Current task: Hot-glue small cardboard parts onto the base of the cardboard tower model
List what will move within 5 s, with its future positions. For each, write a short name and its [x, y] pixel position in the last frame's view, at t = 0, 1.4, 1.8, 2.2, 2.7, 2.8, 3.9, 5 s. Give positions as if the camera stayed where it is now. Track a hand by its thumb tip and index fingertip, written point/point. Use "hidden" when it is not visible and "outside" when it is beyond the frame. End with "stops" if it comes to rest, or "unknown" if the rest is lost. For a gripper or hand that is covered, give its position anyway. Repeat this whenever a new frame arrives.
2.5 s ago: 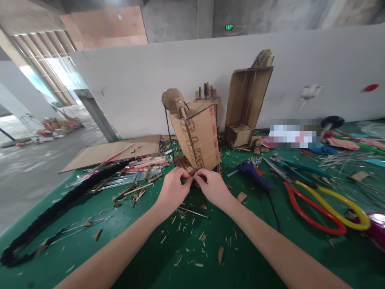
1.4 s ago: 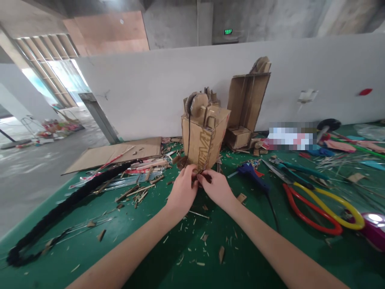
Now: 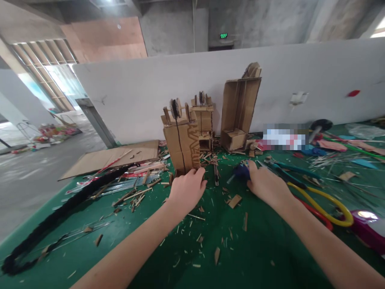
blue hot glue gun: [241, 173] [224, 183] [225, 182] [224, 184] [224, 184] [226, 184] [226, 184] [235, 179]
left hand: [203, 180]/[203, 174] [192, 185]/[195, 182] [192, 183]/[198, 179] [191, 184]/[198, 174] [188, 184]/[196, 179] [188, 184]/[196, 179] [186, 183]/[194, 182] [179, 176]/[178, 179]
right hand: [249, 181]/[250, 168] [214, 192]/[224, 204] [214, 193]/[224, 203] [214, 194]/[224, 203] [214, 196]/[223, 203] [214, 194]/[224, 201] [215, 195]/[220, 203] [240, 186]/[241, 180]

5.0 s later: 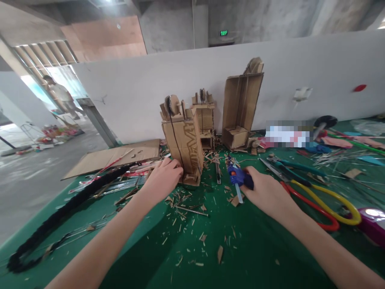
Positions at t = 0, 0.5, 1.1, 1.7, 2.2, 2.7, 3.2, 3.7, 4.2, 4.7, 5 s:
blue hot glue gun: [238, 177] [242, 175] [240, 176] [236, 178] [226, 188] [223, 194] [212, 208] [210, 207] stops
left hand: [180, 174]/[180, 178] [198, 193]/[197, 192] [185, 199]/[197, 192] [180, 180]/[184, 182] [185, 166]/[185, 172] [185, 175]/[191, 171] [187, 176]/[188, 179] stops
right hand: [243, 184]/[244, 178] [242, 180]/[243, 175] [239, 182]/[239, 177] [235, 187]/[233, 179] [221, 195]/[223, 194] [221, 204]/[222, 202] [219, 210]/[218, 204] stops

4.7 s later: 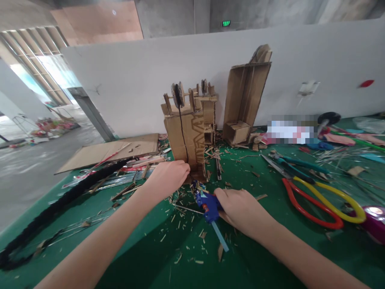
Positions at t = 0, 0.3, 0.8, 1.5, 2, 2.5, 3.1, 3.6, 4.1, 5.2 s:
blue hot glue gun: [209, 206] [209, 206] [207, 208] [208, 206] [209, 206] [212, 208] [242, 191] [249, 187] [255, 190] [255, 190]
left hand: [188, 171]/[185, 174] [188, 171]/[185, 174] [188, 172]/[185, 173] [188, 171]/[185, 173] [186, 172]/[184, 174] [183, 169]/[187, 166] [166, 160]/[169, 162] [171, 180]/[172, 172] [174, 174]/[175, 174] [168, 172]/[168, 175]
right hand: [221, 209]/[220, 203] [221, 209]/[220, 204] [219, 210]/[218, 204] [219, 209]/[220, 205] [222, 208]/[220, 205] [225, 209]/[219, 200] [253, 190]/[247, 182] [258, 189]/[262, 189] [194, 182]/[195, 179] [199, 170]/[196, 174]

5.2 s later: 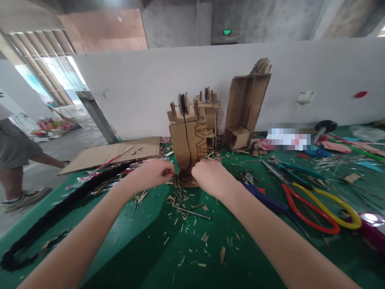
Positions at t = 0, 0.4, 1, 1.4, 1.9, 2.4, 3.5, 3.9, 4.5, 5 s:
left hand: [171, 175]/[172, 178] [173, 178]/[173, 181] [177, 183]/[177, 187] [177, 185]/[178, 188] [164, 181]/[161, 186] [185, 181]/[178, 180] [183, 185]/[182, 184] stops
right hand: [202, 175]/[198, 178] [202, 175]/[200, 178] [182, 188]/[183, 186] [186, 184]/[185, 188] [187, 186]/[189, 190] [208, 181]/[203, 179] [205, 183]/[200, 177] [201, 184]/[201, 185] [200, 185]/[199, 185] [200, 183]/[198, 182]

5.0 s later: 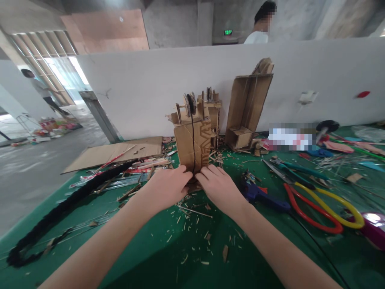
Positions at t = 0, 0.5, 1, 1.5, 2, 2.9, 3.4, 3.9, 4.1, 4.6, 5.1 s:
left hand: [184, 185]/[184, 184] [183, 184]/[182, 184] [183, 184]/[183, 183] [184, 184]/[182, 184] [183, 184]/[183, 184] [184, 187]/[182, 180] [189, 182]/[187, 184] [189, 181]/[188, 183] [189, 182]/[187, 185] [186, 184]/[183, 184] [195, 182]/[192, 184]

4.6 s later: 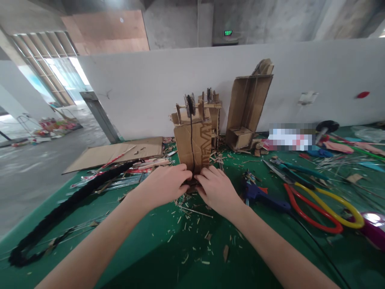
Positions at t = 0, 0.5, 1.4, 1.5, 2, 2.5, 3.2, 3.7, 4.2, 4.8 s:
left hand: [187, 184]/[183, 184] [195, 182]/[192, 184] [195, 178]/[194, 180] [195, 178]/[194, 180] [195, 180]/[194, 181] [173, 182]/[175, 174] [179, 186]/[181, 179] [179, 191]/[178, 180] [184, 196]/[186, 179] [186, 193]/[189, 187]
right hand: [198, 186]/[198, 183] [199, 183]/[201, 185] [200, 183]/[201, 186] [200, 183]/[201, 186] [202, 186]/[203, 186] [204, 184]/[206, 187] [201, 182]/[198, 184] [199, 179]/[196, 181] [201, 177]/[198, 180] [202, 176]/[197, 178]

